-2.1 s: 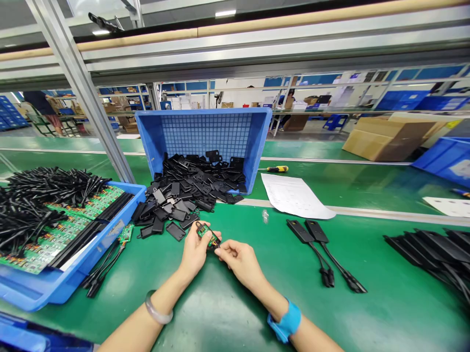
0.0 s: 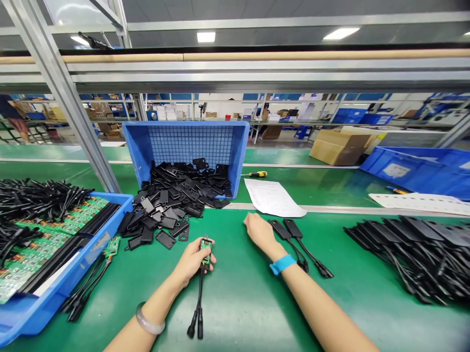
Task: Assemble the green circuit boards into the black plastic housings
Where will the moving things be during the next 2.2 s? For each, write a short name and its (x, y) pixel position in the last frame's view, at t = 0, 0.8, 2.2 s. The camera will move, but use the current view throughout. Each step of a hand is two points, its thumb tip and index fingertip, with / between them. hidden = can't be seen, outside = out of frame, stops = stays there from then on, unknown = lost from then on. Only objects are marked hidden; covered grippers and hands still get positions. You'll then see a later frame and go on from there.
green circuit board in black housing with cables: (206, 253) (200, 240) (217, 254)
black plastic housing cover: hidden (213, 216) (218, 251)
left hand: (214, 247)/(213, 243) (214, 244)/(210, 238) (229, 264)/(221, 237)
right hand: (246, 222)/(245, 224) (221, 218)/(220, 209) (220, 240)/(217, 243)

